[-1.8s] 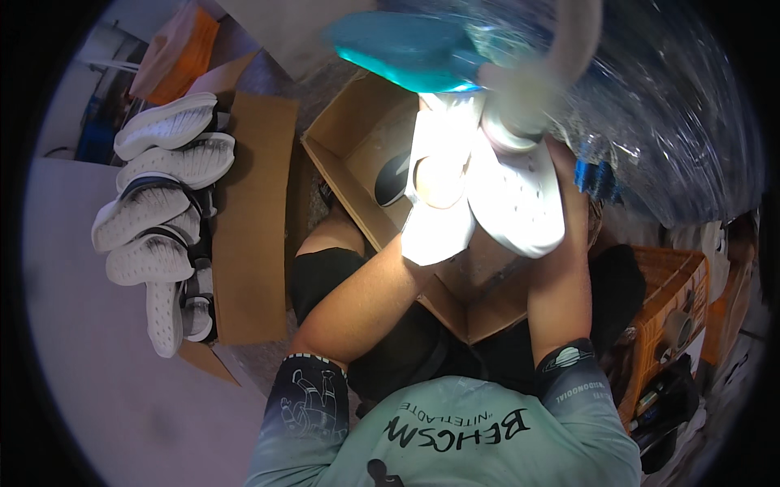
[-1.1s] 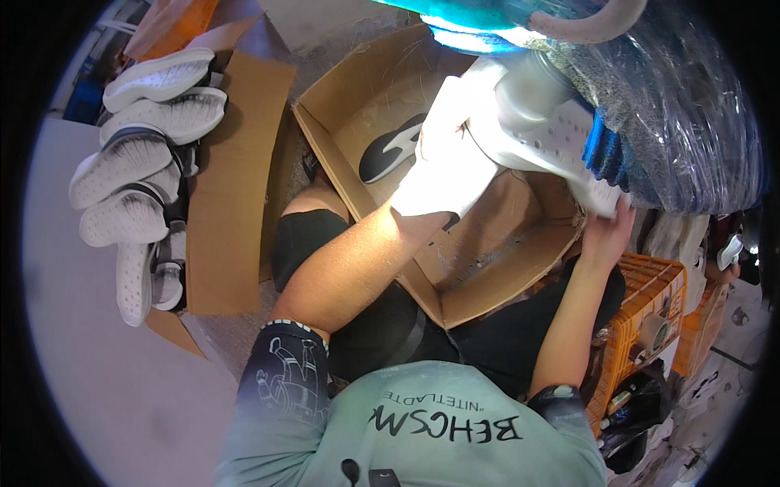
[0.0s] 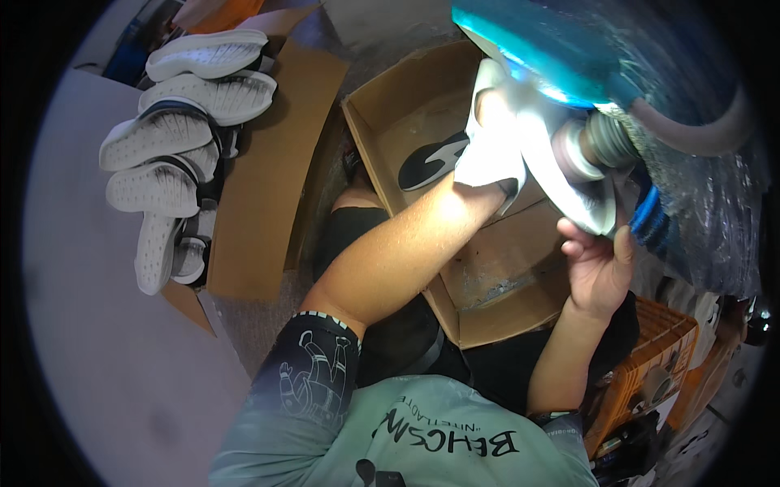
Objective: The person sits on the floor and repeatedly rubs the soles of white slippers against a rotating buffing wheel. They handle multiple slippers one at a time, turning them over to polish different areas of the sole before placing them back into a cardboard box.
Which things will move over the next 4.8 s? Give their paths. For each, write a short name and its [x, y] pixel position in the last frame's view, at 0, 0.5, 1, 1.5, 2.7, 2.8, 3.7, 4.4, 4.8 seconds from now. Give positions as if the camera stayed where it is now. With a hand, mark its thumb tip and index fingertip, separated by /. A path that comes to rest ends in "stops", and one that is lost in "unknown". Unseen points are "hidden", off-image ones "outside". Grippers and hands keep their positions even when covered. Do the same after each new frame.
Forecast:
white shoe sole with black trim: [548, 152] [518, 112] [498, 194] [490, 232] [160, 86] stops
white shoe sole with black trim: [439, 161] [439, 161] [439, 161] hidden [459, 159] [477, 156] [482, 292] [565, 299] [572, 306]
left hand: [533, 78]/[554, 68] [482, 51]/[491, 46] [504, 122]/[526, 124] [426, 119]/[462, 115] [313, 76]/[317, 70] [362, 75]/[364, 72] [506, 221]/[508, 215] [522, 143]/[572, 150] [535, 152]/[583, 142]
right hand: [630, 227]/[597, 199] [571, 189]/[566, 155] [589, 327]/[595, 239] [538, 344]/[553, 286] [468, 165]/[466, 147] [468, 174]/[468, 160] [487, 276]/[502, 242] [645, 319]/[596, 262] [642, 327]/[590, 274]

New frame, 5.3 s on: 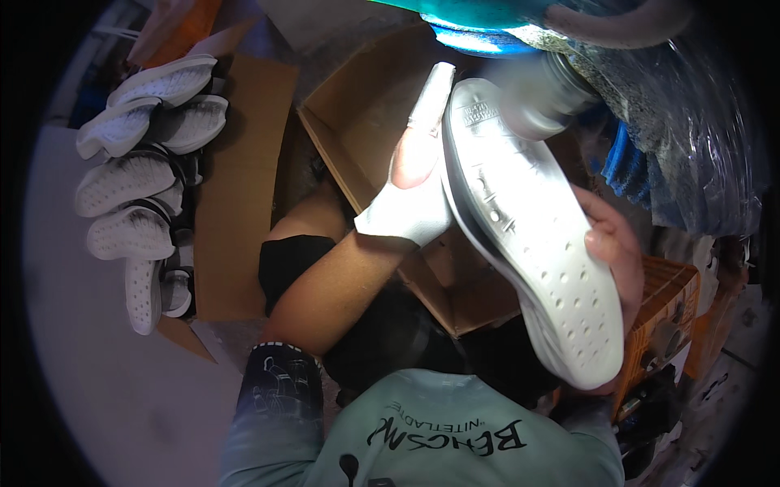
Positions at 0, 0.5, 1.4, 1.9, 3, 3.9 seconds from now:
white shoe sole with black trim: [536, 231] [591, 216] [543, 199] [523, 132] [524, 151] [469, 91]
left hand: [434, 77]/[505, 89] [473, 90]/[554, 100] [492, 131]/[496, 69] [480, 78]/[488, 45] [500, 82]/[504, 58] [442, 30]/[449, 34]
right hand: [599, 239]/[547, 190] [622, 216]/[602, 158] [567, 178]/[546, 128] [588, 86]/[577, 69] [579, 256]/[576, 181] [533, 157]/[527, 111]

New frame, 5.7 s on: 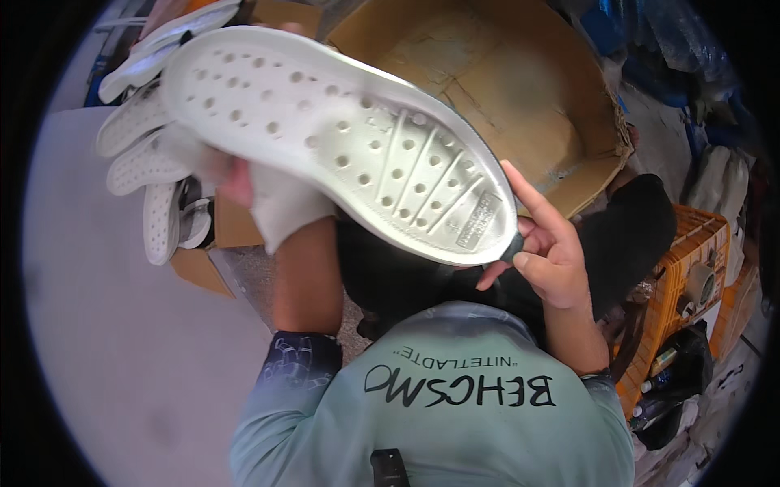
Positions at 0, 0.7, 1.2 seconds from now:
white shoe sole with black trim: [341, 146] [340, 189] [299, 197]
left hand: [169, 149]/[219, 49] [248, 156]/[327, 87] [245, 177]/[302, 111]

